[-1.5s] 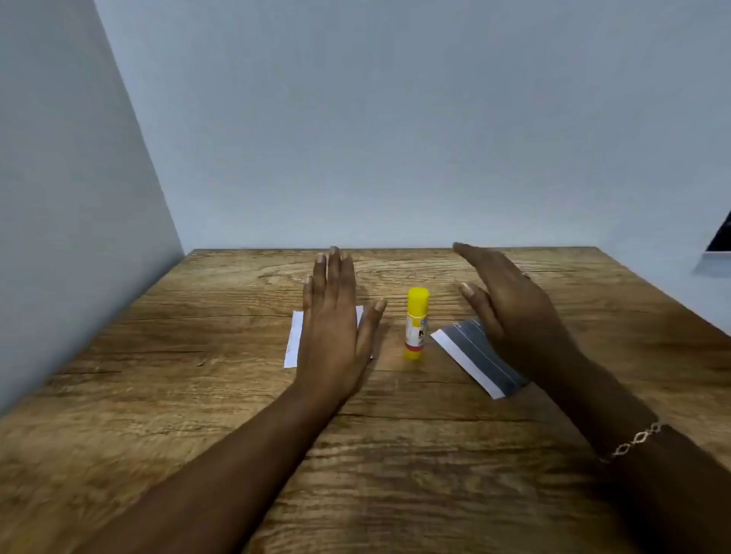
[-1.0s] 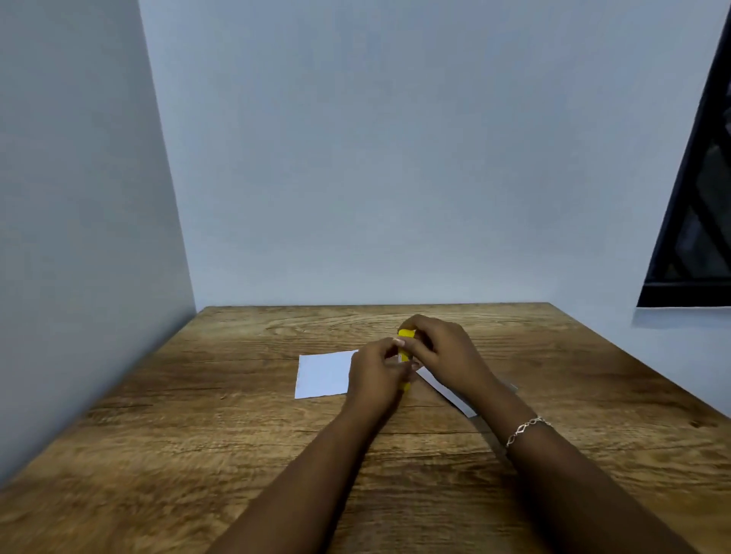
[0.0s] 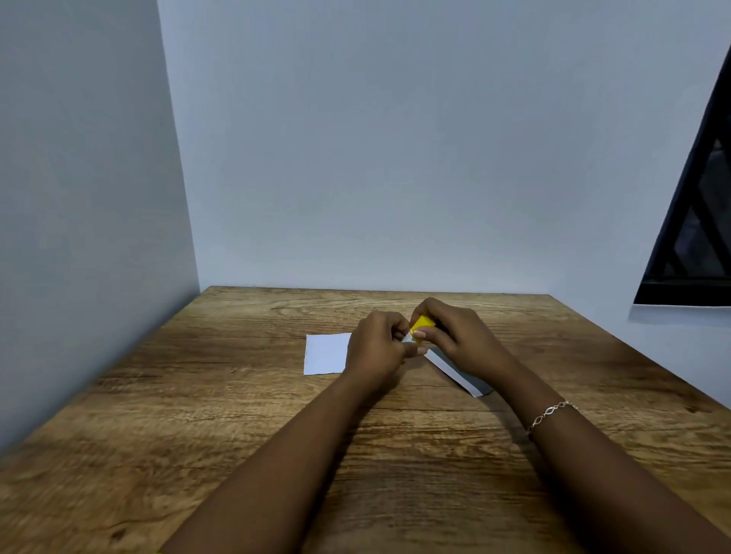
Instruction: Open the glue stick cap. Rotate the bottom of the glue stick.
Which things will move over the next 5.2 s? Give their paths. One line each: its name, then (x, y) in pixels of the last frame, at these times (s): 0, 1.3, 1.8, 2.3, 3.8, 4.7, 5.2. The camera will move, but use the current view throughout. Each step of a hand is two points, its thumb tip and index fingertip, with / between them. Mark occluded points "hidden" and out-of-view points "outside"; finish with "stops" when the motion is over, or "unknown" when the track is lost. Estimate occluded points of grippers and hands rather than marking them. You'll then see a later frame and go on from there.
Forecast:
glue stick: (407, 342) (405, 345) (411, 345) (416, 343) (415, 342) (405, 336) (399, 319)
yellow glue stick cap: (423, 327) (424, 336) (431, 329) (433, 336) (457, 319) (515, 352) (509, 352)
left hand: (427, 349)/(409, 344) (423, 349)/(408, 345) (418, 320)/(417, 328) (436, 348)/(423, 339) (421, 340)/(419, 328) (416, 338)/(403, 327) (412, 316)/(393, 313)
right hand: (415, 326)/(414, 322) (414, 329)/(417, 323) (417, 331)/(421, 329) (423, 317)/(433, 333) (458, 322)/(444, 310) (515, 362)/(510, 347) (406, 354)/(414, 341)

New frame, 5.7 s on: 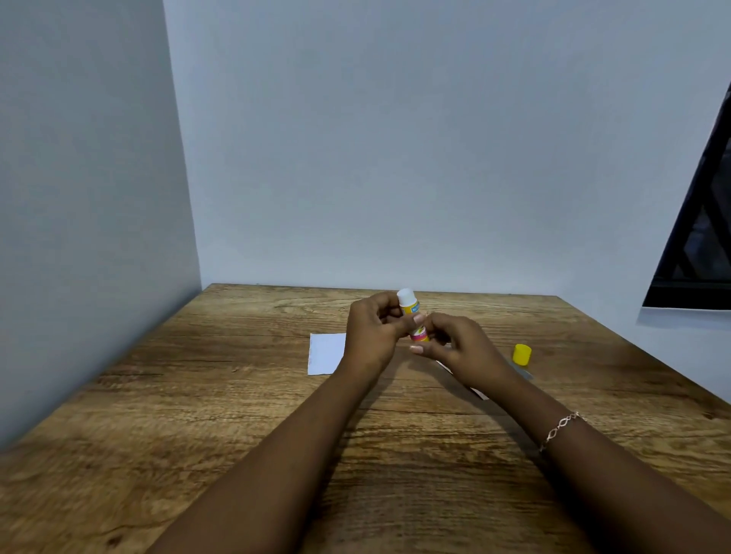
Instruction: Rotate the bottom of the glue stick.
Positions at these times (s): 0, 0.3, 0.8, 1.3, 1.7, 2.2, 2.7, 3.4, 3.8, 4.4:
left hand: (422, 317)/(418, 306) (422, 320)/(408, 313) (420, 317)/(414, 309) (420, 318)/(411, 311) (420, 320)/(406, 313) (417, 322)/(406, 314) (415, 323)/(403, 313) (410, 313)/(403, 308) (410, 314)/(406, 312) (413, 315)/(414, 303)
right hand: (409, 348)/(416, 343) (401, 353)/(397, 341) (408, 347)/(403, 339) (400, 350)/(402, 344) (389, 354)/(390, 332) (397, 355)/(389, 336) (402, 351)/(396, 329) (392, 343)/(386, 322) (400, 343)/(391, 323) (402, 345)/(398, 322)

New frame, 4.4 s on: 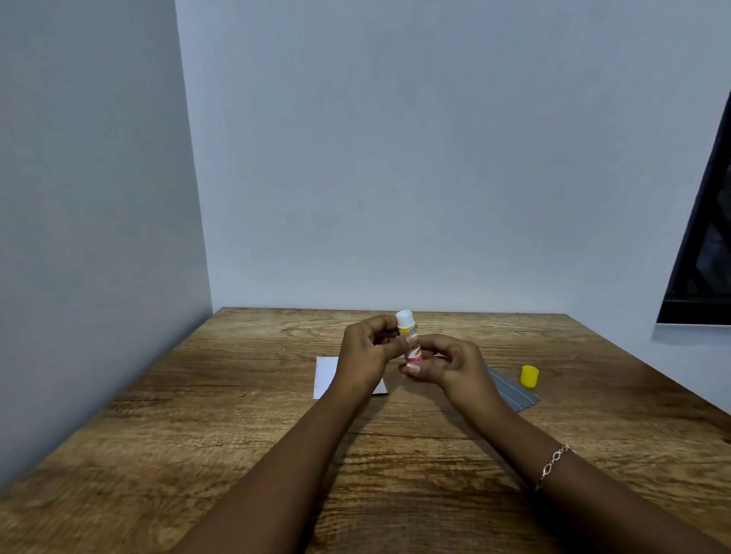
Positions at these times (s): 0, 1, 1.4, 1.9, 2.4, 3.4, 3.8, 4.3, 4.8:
left hand: (416, 338)/(416, 326) (416, 336)/(413, 333) (415, 336)/(406, 331) (412, 335)/(402, 334) (411, 336)/(397, 333) (410, 333)/(406, 331) (414, 336)/(408, 334) (419, 339)/(409, 336) (417, 343)/(406, 340)
right hand: (405, 369)/(401, 346) (402, 367)/(397, 346) (397, 369)/(395, 344) (394, 374)/(391, 346) (393, 369)/(387, 346) (397, 369)/(389, 337) (401, 373)/(393, 337) (400, 376)/(395, 336) (395, 381)/(393, 341)

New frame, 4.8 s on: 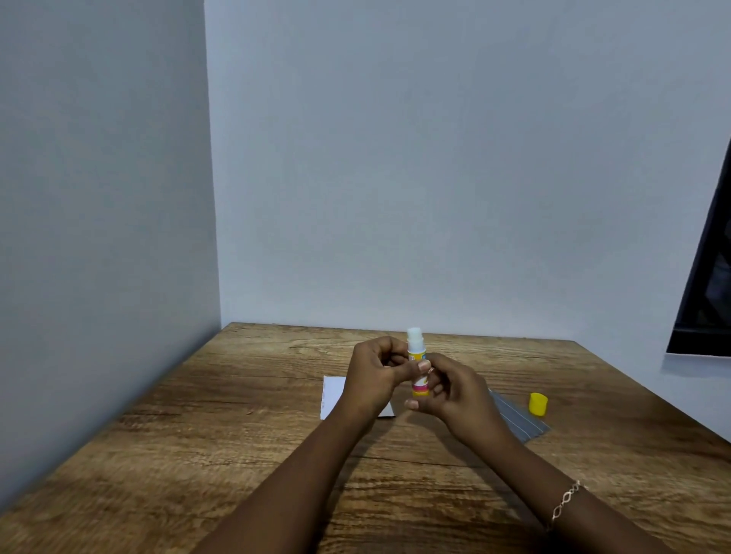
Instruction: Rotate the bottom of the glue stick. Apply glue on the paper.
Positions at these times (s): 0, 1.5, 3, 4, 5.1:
glue stick: (418, 363) (414, 366) (433, 354) (433, 372) (415, 382)
white paper square: (333, 394) (333, 394) (367, 396) (397, 441) (396, 443)
left hand: (427, 366)/(416, 362) (418, 365)/(419, 355) (342, 380)/(348, 368) (380, 412)/(379, 400) (384, 415)/(376, 403)
right hand: (404, 404)/(403, 363) (413, 392)/(406, 352) (425, 361)/(417, 347) (414, 379)/(411, 375) (401, 392)/(401, 386)

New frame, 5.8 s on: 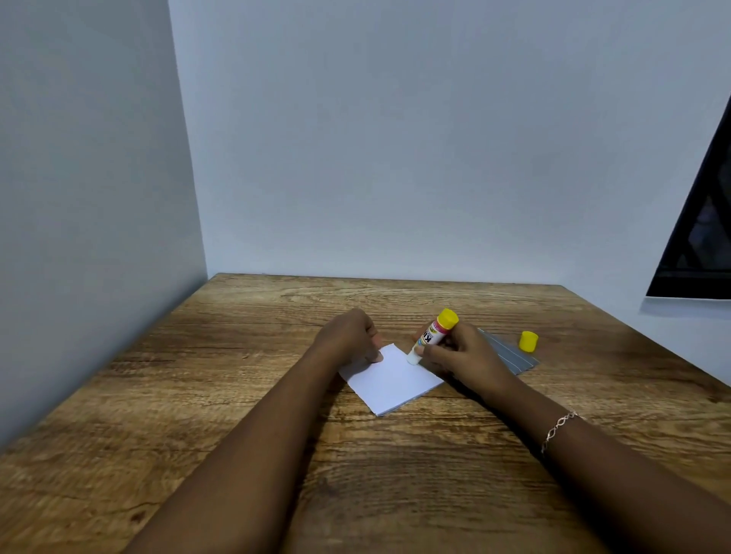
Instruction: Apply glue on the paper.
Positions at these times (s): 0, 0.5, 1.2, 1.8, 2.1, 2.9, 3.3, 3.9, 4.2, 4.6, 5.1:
glue stick: (433, 336) (456, 344) (465, 342) (466, 342) (464, 338) (406, 316) (403, 318) (414, 333) (422, 341) (435, 354) (450, 345)
white paper square: (391, 379) (393, 379) (398, 385) (391, 398) (384, 380) (373, 372) (373, 372) (373, 372) (371, 372) (371, 371) (383, 371)
left hand: (378, 355)/(372, 346) (380, 349)/(378, 349) (422, 367)/(434, 350) (418, 379)/(409, 364) (399, 357)/(392, 342) (377, 344)/(362, 333) (377, 346)/(362, 333) (378, 344)/(364, 335) (375, 344)/(363, 336) (375, 344)/(363, 337) (371, 339)/(353, 331)
right hand: (416, 347)/(416, 341) (436, 355)/(439, 352) (445, 353)/(442, 349) (445, 353)/(445, 350) (445, 345)/(445, 343) (392, 319)/(393, 320) (388, 322)/(390, 321) (398, 337)/(398, 335) (405, 346)/(406, 345) (418, 360)/(418, 361) (434, 343)/(431, 349)

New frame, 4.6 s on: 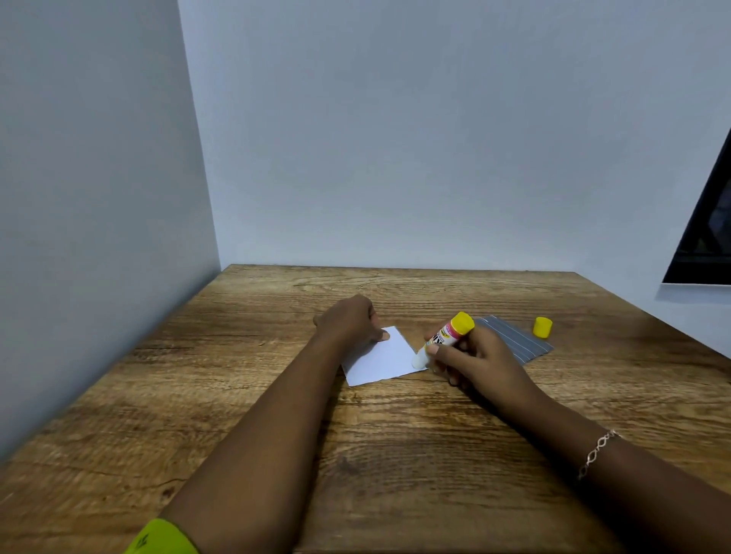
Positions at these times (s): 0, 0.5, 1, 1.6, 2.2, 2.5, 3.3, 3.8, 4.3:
glue stick: (444, 339) (459, 331) (471, 323) (464, 320) (439, 313) (439, 316) (458, 332) (475, 346) (484, 353)
white paper square: (382, 358) (394, 358) (399, 362) (408, 369) (410, 369) (409, 369) stops
left hand: (386, 332)/(374, 326) (381, 327)/(364, 319) (417, 345)/(411, 328) (411, 344)/(384, 335) (412, 344)/(390, 336) (412, 344)/(389, 336) (411, 343)/(390, 335) (411, 345)/(404, 330) (437, 361)/(436, 349)
right hand: (427, 345)/(428, 347) (443, 329)/(440, 335) (455, 319)/(455, 330) (448, 320)/(446, 328) (426, 314)/(425, 320) (425, 318)/(424, 320) (443, 334)/(441, 338) (460, 348)/(457, 347) (471, 353)/(466, 360)

